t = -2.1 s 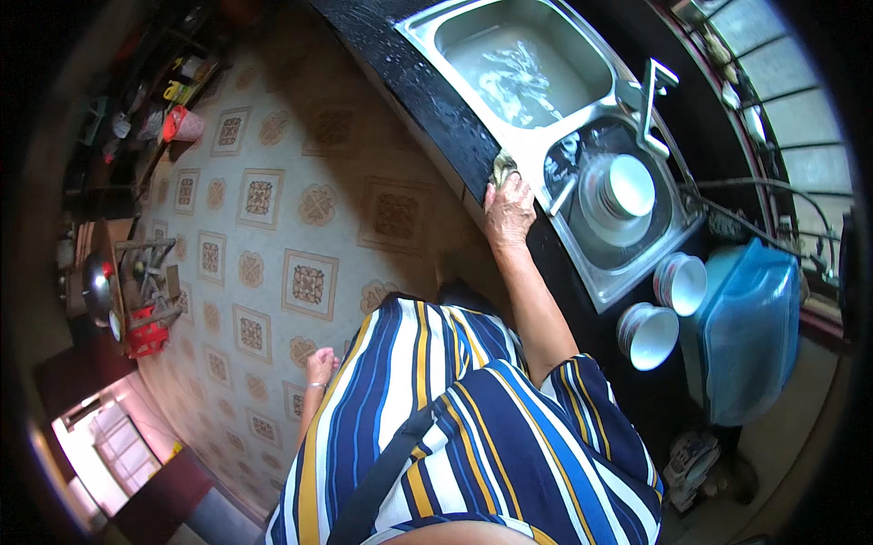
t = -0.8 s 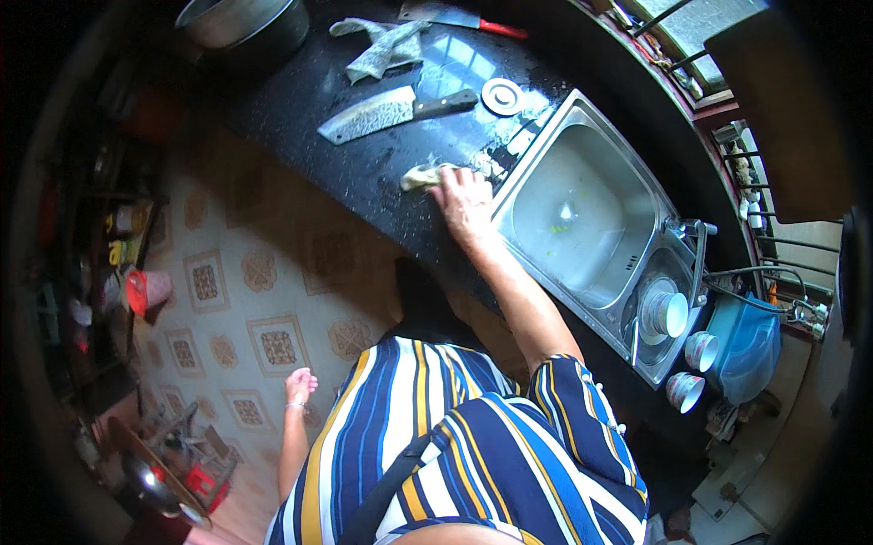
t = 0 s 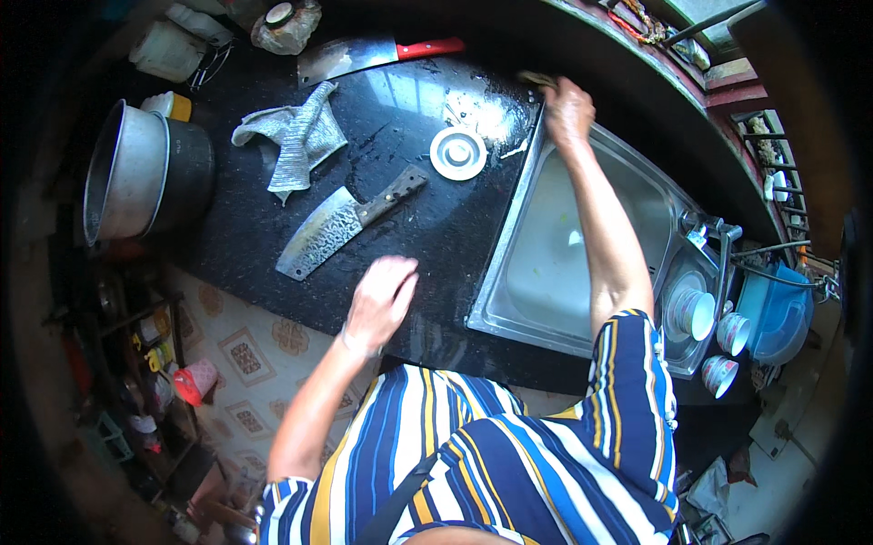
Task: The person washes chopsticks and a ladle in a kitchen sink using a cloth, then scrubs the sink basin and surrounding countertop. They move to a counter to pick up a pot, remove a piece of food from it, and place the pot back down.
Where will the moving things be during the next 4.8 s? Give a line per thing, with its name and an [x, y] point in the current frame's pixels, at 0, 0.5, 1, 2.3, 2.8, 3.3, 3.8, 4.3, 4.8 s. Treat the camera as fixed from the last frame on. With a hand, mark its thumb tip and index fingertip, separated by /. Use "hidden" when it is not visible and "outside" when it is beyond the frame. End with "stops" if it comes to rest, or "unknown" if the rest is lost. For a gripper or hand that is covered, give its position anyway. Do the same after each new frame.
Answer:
yellow-green dishcloth: [537, 80] [530, 144] [526, 225] [498, 173] [456, 295] [557, 347] [574, 252] [505, 228] [567, 157]
dark-handled cleaver: [344, 223] [344, 223] [344, 232] [369, 194] [364, 201] stops
round metal sink strainer lid: [457, 153] [421, 131] [412, 121] stops
left hand: [414, 281]/[414, 266] [424, 141]/[434, 137] [385, 278]/[386, 257] [373, 254]/[394, 238] [348, 255]/[369, 242] [415, 304]/[435, 295] [511, 259]/[526, 244] [500, 198]/[505, 166] [503, 172]/[507, 142]
right hand: [553, 91]/[561, 89] [544, 139]/[529, 128] [536, 214]/[531, 215] [503, 174]/[508, 166] [463, 322]/[470, 306] [567, 364]/[573, 352] [568, 275]/[566, 267] [518, 215]/[523, 194] [583, 158]/[576, 152]

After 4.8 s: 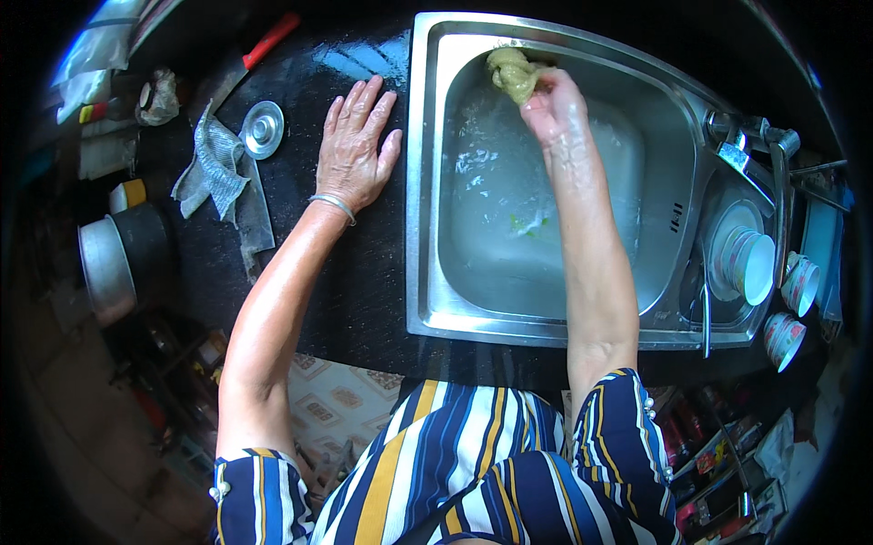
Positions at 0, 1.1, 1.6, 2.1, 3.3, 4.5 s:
yellow-green dishcloth: [513, 74] [555, 187] [520, 208] hidden [375, 247] [405, 358]
left hand: [397, 132]/[391, 91] [507, 242]/[508, 201] [515, 188]/[539, 193] [529, 192]/[547, 226] [368, 274]/[367, 244] [412, 397]/[406, 382]
right hand: [535, 68]/[524, 63] [545, 198]/[558, 185] [516, 213]/[532, 204] [540, 195]/[540, 206] [391, 232]/[376, 219] [435, 369]/[415, 358]

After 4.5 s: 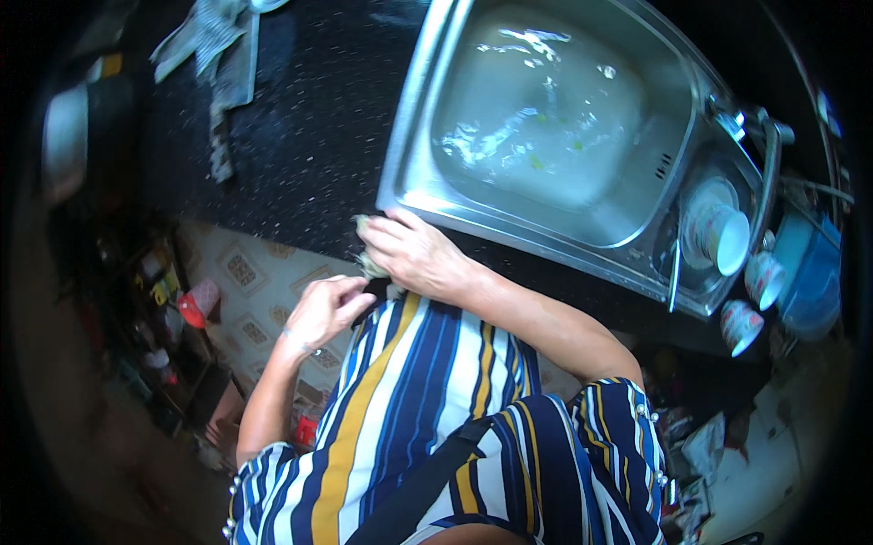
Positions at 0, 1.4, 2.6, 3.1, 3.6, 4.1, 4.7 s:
yellow-green dishcloth: [368, 248] [617, 83] [570, 61] [565, 178] [458, 90] outside [661, 60]
left hand: [370, 295]/[364, 279] [451, 32]/outside [443, 25]/outside [450, 34]/outside [447, 39]/outside [438, 39]/outside unknown
right hand: [399, 266]/[380, 248] [634, 107]/[630, 93] [571, 95]/[574, 64] [540, 192]/[550, 180] [462, 74]/[454, 77] outside [660, 57]/[654, 62]

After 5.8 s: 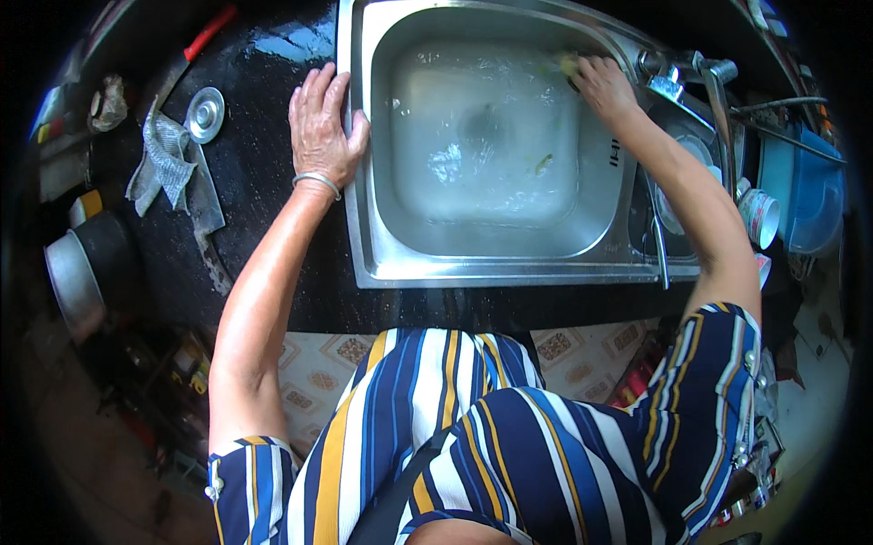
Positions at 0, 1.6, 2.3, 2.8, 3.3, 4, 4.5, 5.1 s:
yellow-green dishcloth: [566, 67] [436, 230] [410, 149] [524, 86] [465, 160] [432, 188] [432, 188] [415, 117]
right hand: [583, 92]/[577, 81] [445, 242]/[445, 226] [414, 166]/[408, 155] [513, 108]/[510, 99] [460, 170]/[459, 155] [463, 152]/[469, 147] [478, 159]/[477, 159] [429, 143]/[436, 123]

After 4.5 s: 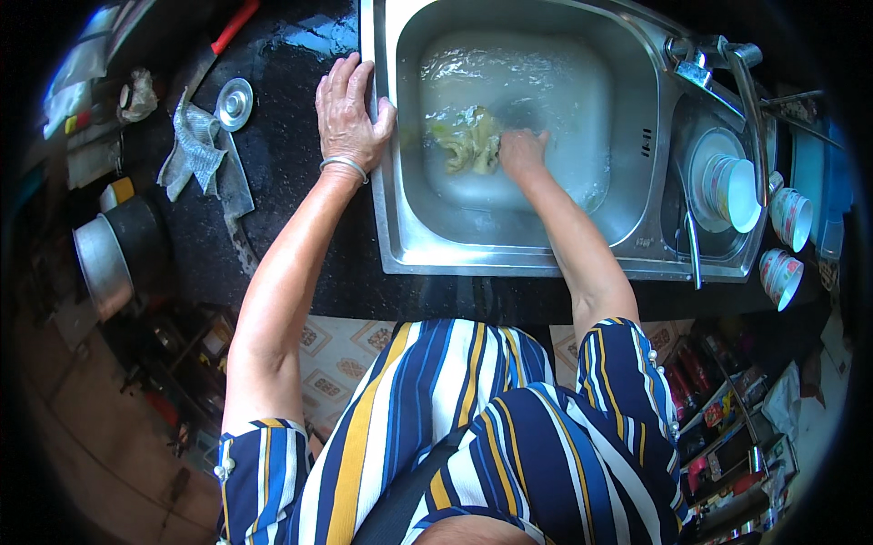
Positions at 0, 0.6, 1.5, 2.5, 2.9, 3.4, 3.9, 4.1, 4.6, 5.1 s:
yellow-green dishcloth: [467, 140] [445, 106] hidden [493, 189] [547, 192] [506, 174] [548, 230] [554, 184] [544, 153] hidden
left hand: [384, 100]/[368, 61] [382, 100]/[366, 61] [485, 151]/[482, 147] [522, 156]/[529, 175] [554, 175]/[587, 193] [541, 232]/[540, 191] [551, 233]/[581, 235] [576, 225]/[565, 218] [562, 166]/[558, 195] [575, 196]/[539, 191]
right hand: [510, 148]/[509, 148] [460, 132]/[466, 111] [463, 127]/[481, 122] [516, 153]/[520, 150] [611, 162]/[545, 121] [521, 192]/[521, 145] [589, 217]/[503, 123] [526, 119]/[506, 116] [537, 133]/[511, 110] [512, 103]/[492, 97]

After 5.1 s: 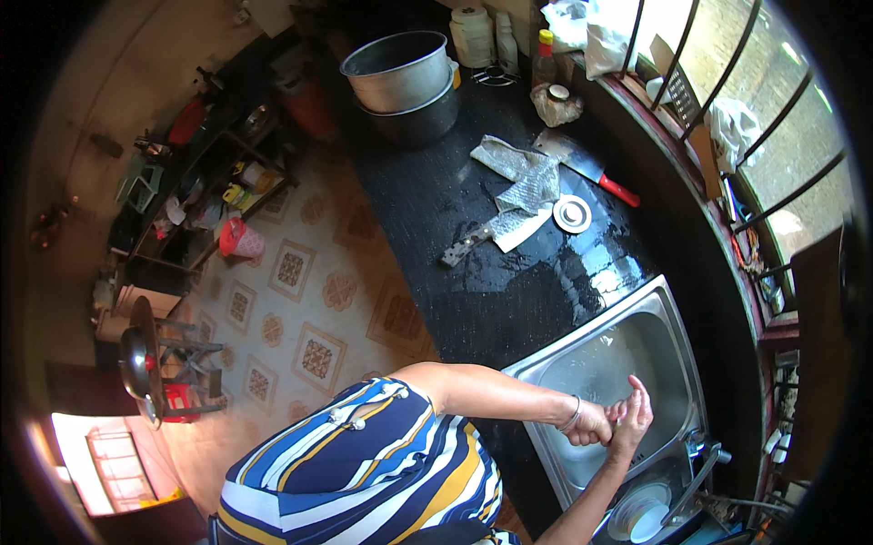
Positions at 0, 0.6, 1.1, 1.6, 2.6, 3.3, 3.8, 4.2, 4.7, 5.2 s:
yellow-green dishcloth: hidden hidden [596, 393] [525, 347] [526, 250] [458, 245] hidden hidden hidden hidden
left hand: [605, 445]/[597, 428] [580, 420]/[574, 419] [598, 396]/[590, 398] [507, 347]/[498, 343] [314, 356]/[316, 357] [297, 376]/[296, 379] [279, 361]/[282, 364] [276, 353]/[279, 356] [261, 361]/[265, 364] [246, 314]/[251, 317]
right hand: [636, 389]/[631, 378] [610, 397]/[605, 390] [603, 401]/[591, 389] [524, 355]/[518, 336] [499, 259]/[517, 243] [322, 243]/[324, 242] [388, 247]/[390, 243] [387, 230]/[390, 228] [288, 199]/[293, 197] [263, 181]/[267, 177]

